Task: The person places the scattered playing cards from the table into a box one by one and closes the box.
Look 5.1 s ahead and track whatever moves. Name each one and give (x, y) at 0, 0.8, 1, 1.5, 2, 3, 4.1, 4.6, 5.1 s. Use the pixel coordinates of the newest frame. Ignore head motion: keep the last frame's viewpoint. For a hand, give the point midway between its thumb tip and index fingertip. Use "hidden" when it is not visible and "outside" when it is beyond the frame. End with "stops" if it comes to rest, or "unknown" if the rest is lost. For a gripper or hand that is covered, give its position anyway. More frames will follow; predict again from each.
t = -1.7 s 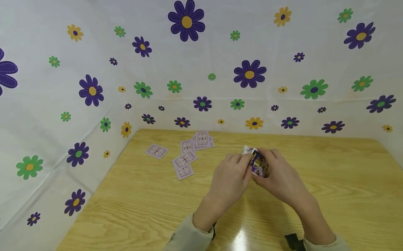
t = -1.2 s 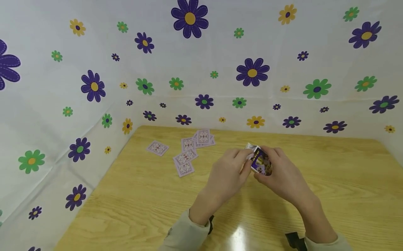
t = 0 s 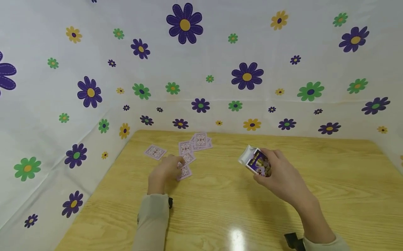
pink-backed playing card: (187, 159) (186, 165) (185, 167) (186, 166) (196, 158) (231, 153) (230, 154) (234, 158) (238, 158)
left hand: (178, 165) (176, 171) (177, 170) (178, 167) (186, 149) (215, 145) (214, 145) (220, 148) (225, 151)
right hand: (248, 160) (248, 162) (247, 162) (247, 162) (247, 162) (243, 164) stops

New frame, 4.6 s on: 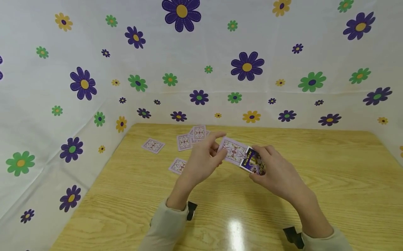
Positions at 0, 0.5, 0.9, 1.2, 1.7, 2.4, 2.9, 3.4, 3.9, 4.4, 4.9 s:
pink-backed playing card: (234, 151) (239, 152) (242, 152) (244, 149) hidden hidden hidden hidden hidden hidden hidden
pink-backed playing card: (179, 167) (179, 167) (179, 167) (179, 167) (179, 167) (179, 167) (179, 167) (185, 172) (187, 179) (188, 180) (190, 165)
left hand: (219, 141) (224, 145) (231, 149) (235, 154) (236, 159) (201, 144) (179, 151) (180, 161) (180, 163) (181, 167) (180, 149)

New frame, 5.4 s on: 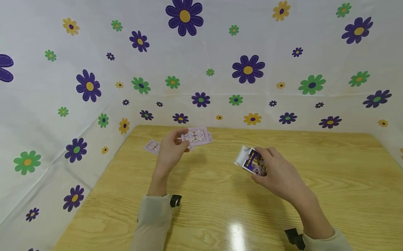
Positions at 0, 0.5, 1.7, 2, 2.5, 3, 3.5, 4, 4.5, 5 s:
pink-backed playing card: (195, 137) (204, 141) (238, 154) (243, 155) (243, 156) (239, 160) (245, 156) (247, 154) (254, 152) (252, 156)
left hand: (183, 135) (193, 134) (217, 146) (219, 147) (218, 145) (222, 146) (225, 149) (229, 151) (235, 155) (237, 159)

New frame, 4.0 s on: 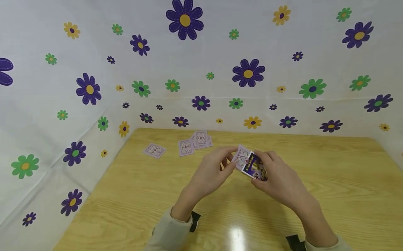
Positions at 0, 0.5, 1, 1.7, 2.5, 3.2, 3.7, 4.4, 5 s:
pink-backed playing card: (154, 151) (154, 151) (154, 151) (154, 151) (154, 151) (159, 153) (162, 163) (173, 175) (176, 173)
left hand: (229, 154) (234, 158) (237, 163) (231, 158) (164, 148) (155, 153) (157, 161) (164, 165) (168, 166)

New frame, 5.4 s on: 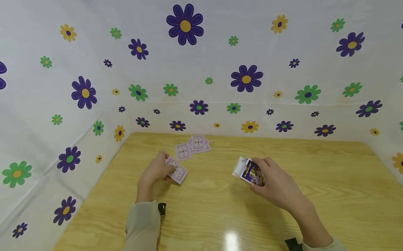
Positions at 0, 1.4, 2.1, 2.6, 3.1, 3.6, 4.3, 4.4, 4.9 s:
pink-backed playing card: (175, 170) (210, 149) (218, 151) (231, 159) (230, 156) (231, 157) (235, 160) stops
left hand: (169, 161) (197, 139) (203, 142) (217, 150) (215, 148) (216, 148) (220, 151) stops

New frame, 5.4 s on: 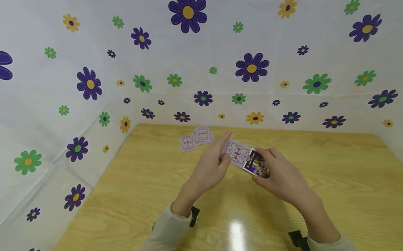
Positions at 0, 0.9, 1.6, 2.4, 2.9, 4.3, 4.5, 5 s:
pink-backed playing card: (238, 153) (241, 151) (242, 151) (247, 155) (247, 154) (246, 158) hidden hidden
left hand: (222, 142) (227, 146) (228, 148) (235, 154) (238, 158) (235, 157) (227, 152) (199, 137)

